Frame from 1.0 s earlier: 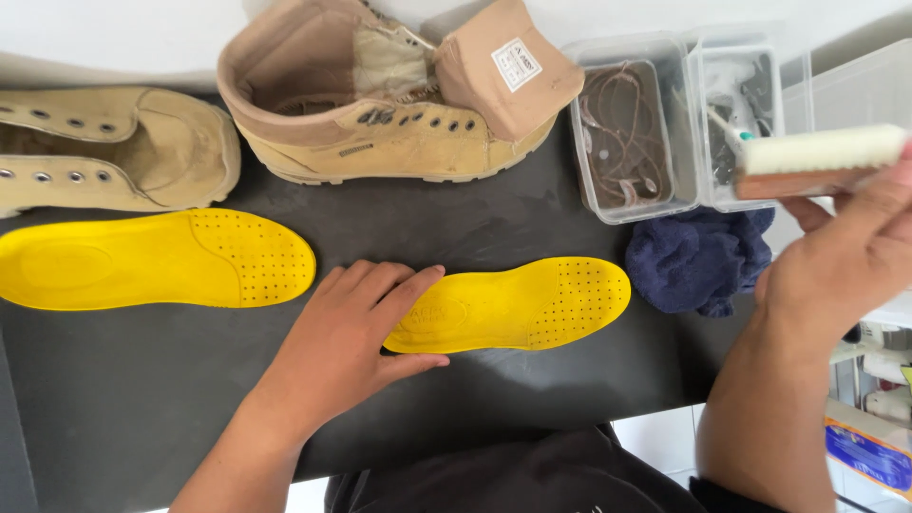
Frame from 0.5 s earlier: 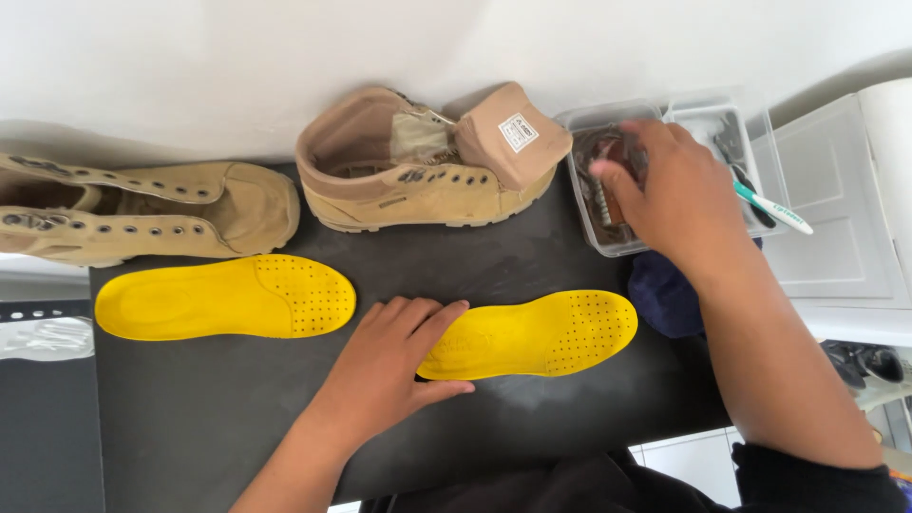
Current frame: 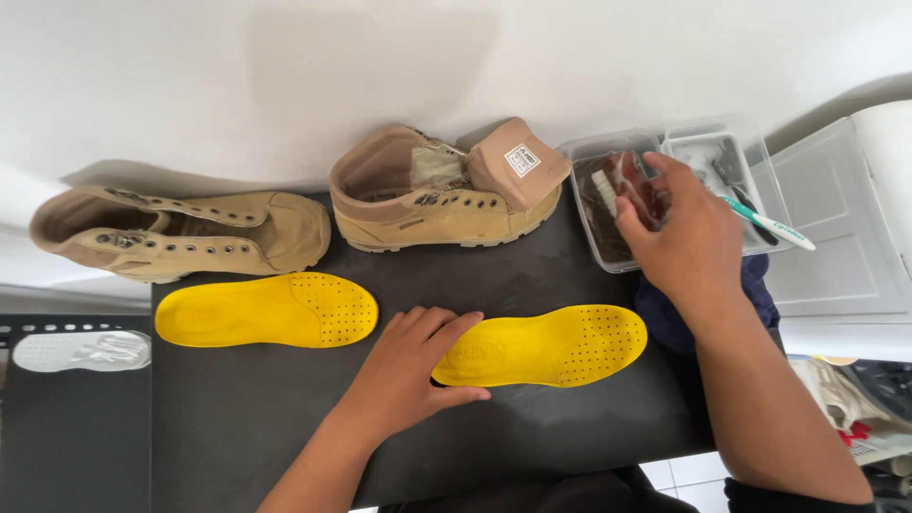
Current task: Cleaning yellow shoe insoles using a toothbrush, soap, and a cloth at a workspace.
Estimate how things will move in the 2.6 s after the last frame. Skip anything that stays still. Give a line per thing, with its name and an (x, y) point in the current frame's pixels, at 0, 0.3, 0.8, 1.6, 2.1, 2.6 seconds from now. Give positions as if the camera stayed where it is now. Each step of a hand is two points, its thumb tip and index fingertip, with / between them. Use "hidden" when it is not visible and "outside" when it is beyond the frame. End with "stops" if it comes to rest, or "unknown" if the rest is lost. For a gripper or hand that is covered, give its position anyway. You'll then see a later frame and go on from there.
wooden brush with white bristles: (628, 190) (629, 187) (637, 189) (645, 190) (658, 184) (654, 184)
right hand: (623, 206)/(649, 158) (635, 206)/(650, 168) (636, 204)/(650, 168) (643, 209)/(678, 153) (654, 202)/(696, 170) (650, 202)/(692, 170)

